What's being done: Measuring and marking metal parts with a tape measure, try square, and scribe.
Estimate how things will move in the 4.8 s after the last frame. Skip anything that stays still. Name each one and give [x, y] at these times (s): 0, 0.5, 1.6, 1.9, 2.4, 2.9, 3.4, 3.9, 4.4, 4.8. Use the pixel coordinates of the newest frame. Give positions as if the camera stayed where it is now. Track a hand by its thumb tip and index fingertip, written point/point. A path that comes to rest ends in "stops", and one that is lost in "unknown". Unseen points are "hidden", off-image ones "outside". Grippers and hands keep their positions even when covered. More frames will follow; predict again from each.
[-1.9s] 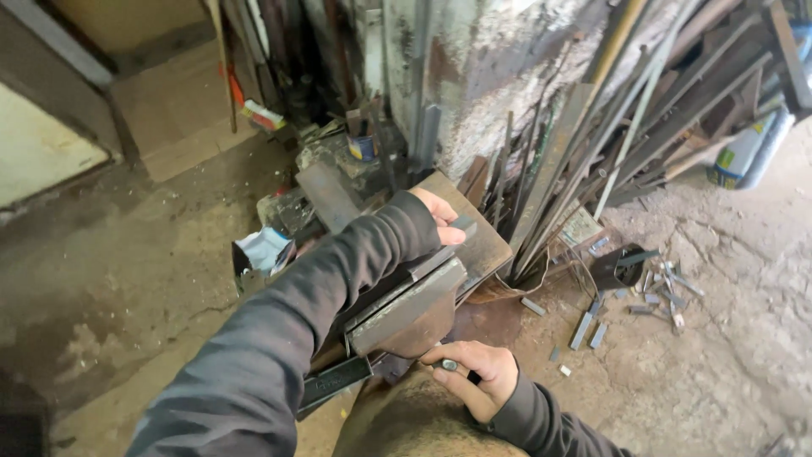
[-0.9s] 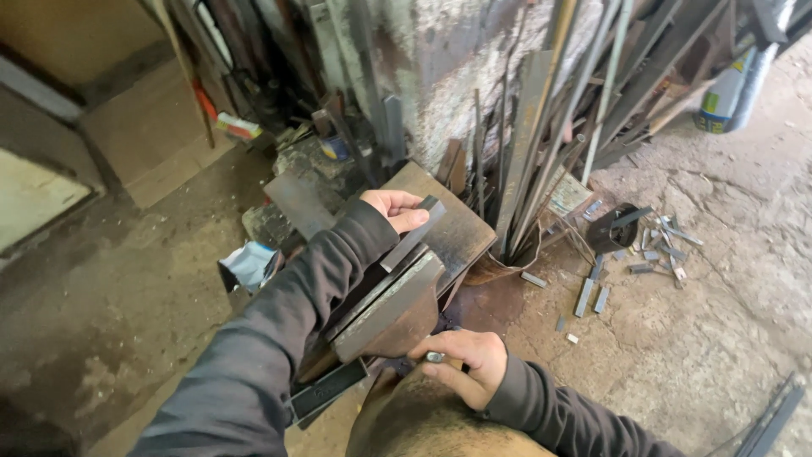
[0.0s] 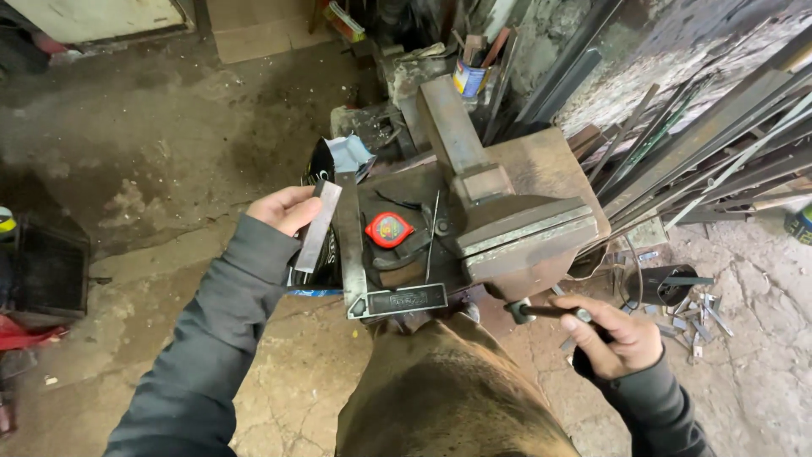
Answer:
short flat steel bar: [317, 227] [311, 233] [314, 235] [317, 235] [380, 224] [534, 204] [571, 203] [579, 200] [574, 205] [570, 211]
steel vise handle: [553, 312] [557, 309] [553, 311] [548, 313] [530, 323] [558, 329] [615, 322] [625, 321] [558, 299] [481, 319]
left hand: [316, 205]/[326, 192] [307, 213]/[318, 202] [308, 217]/[318, 204] [313, 216]/[323, 204] [388, 205]/[397, 192] [568, 188]/[569, 181] [610, 197]/[614, 188] [613, 202]/[616, 187] [612, 201]/[617, 188] [598, 208]/[596, 192]
right hand: [564, 326]/[560, 302] [572, 318]/[571, 295] [566, 316]/[567, 296] [562, 317]/[564, 297] [523, 332]/[525, 312] [535, 340]/[532, 321] [560, 343]/[551, 326] [564, 346]/[556, 326] [620, 273]/[622, 263] [516, 301]/[512, 296]

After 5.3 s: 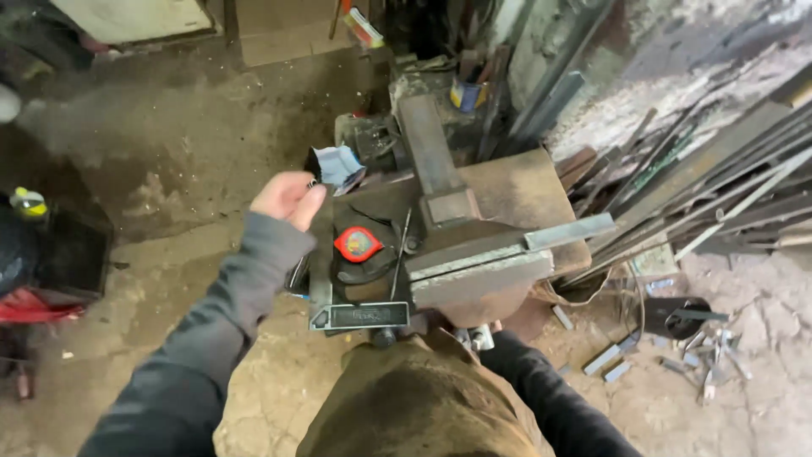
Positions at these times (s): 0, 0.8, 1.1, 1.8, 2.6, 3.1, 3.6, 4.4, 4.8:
steel vise handle: [482, 336] [500, 318] stops
metal try square: [324, 300] [315, 283] [293, 276] [510, 259] [600, 185] [605, 178] [601, 174] [588, 166] [588, 165]
thin steel scribe: [401, 253] [398, 248] [407, 288] outside outside outside outside outside outside
left hand: [324, 203]/[315, 189] [310, 308]/[314, 308] [288, 319]/[286, 303] [550, 351]/[522, 285] [607, 278]/[644, 240] [611, 266]/[643, 228] [601, 264]/[639, 223] [595, 261]/[620, 221] [597, 265]/[617, 220]
right hand: [473, 329]/[470, 317] [401, 265]/[409, 258] [412, 313]/[421, 307] [692, 372]/[678, 381] [766, 340]/[733, 351] [760, 323]/[744, 308] [752, 311]/[731, 285] [761, 256]/[733, 222] [750, 245]/[714, 212]

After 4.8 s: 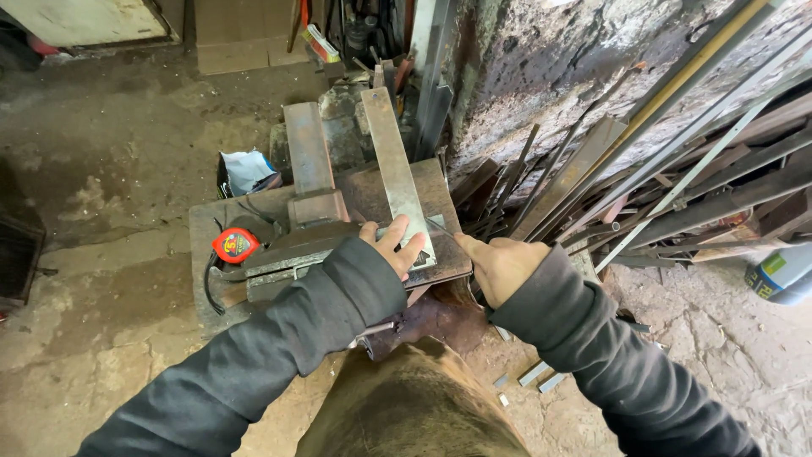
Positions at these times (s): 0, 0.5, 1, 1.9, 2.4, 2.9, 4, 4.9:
metal try square: [400, 185] [398, 185] [384, 195] [384, 197] [383, 198] [381, 198] [354, 218] [396, 299]
thin steel scribe: [449, 234] [473, 317] [490, 379] [490, 365] [484, 314] [449, 267] [457, 330] outside
left hand: [404, 278]/[420, 236] [412, 282]/[421, 236] [381, 283]/[402, 245] [384, 284]/[406, 248] [383, 285]/[403, 248] [383, 286]/[404, 250] [359, 282]/[376, 253] [295, 448]/[337, 359]
right hand: [478, 258]/[457, 229] [490, 306]/[484, 308] [514, 385]/[504, 377] [515, 378]/[491, 358] [510, 338]/[493, 313] [473, 290]/[456, 262] [485, 360]/[491, 363] [386, 416]/[384, 363]

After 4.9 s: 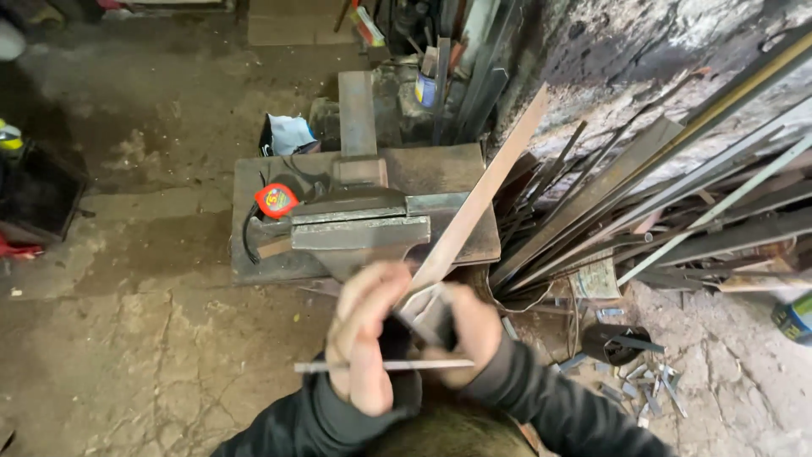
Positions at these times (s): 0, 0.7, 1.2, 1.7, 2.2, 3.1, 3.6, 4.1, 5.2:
metal try square: [454, 239] [466, 225] [471, 219] [470, 237] [471, 240] [470, 244] stops
thin steel scribe: [383, 366] [299, 317] [364, 360] [345, 377] [352, 378] [383, 300] [359, 284] [391, 435] [427, 255]
left hand: [355, 341]/[394, 279] [287, 280]/[327, 275] [307, 358]/[374, 345] [314, 374]/[353, 360] [332, 370]/[363, 358] [376, 299]/[391, 278] [369, 308]/[395, 319] [380, 432]/[384, 401] [436, 231]/[434, 218]

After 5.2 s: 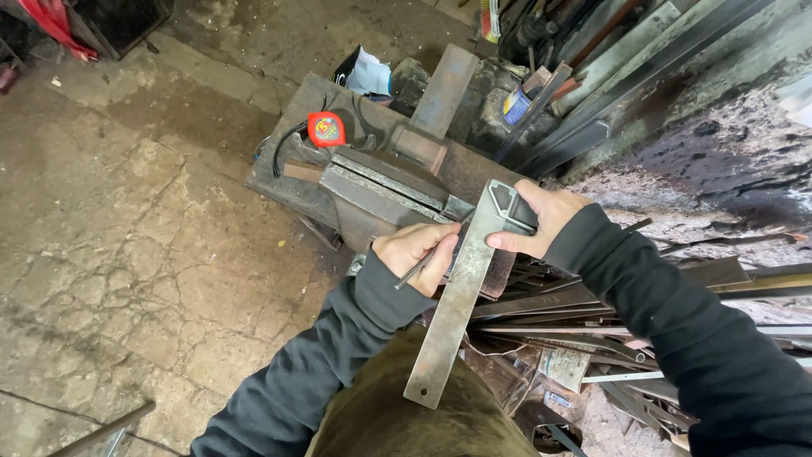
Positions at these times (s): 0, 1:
thin steel scribe: [429, 256] [415, 283]
left hand: [450, 239]/[455, 225] [435, 267]/[420, 279]

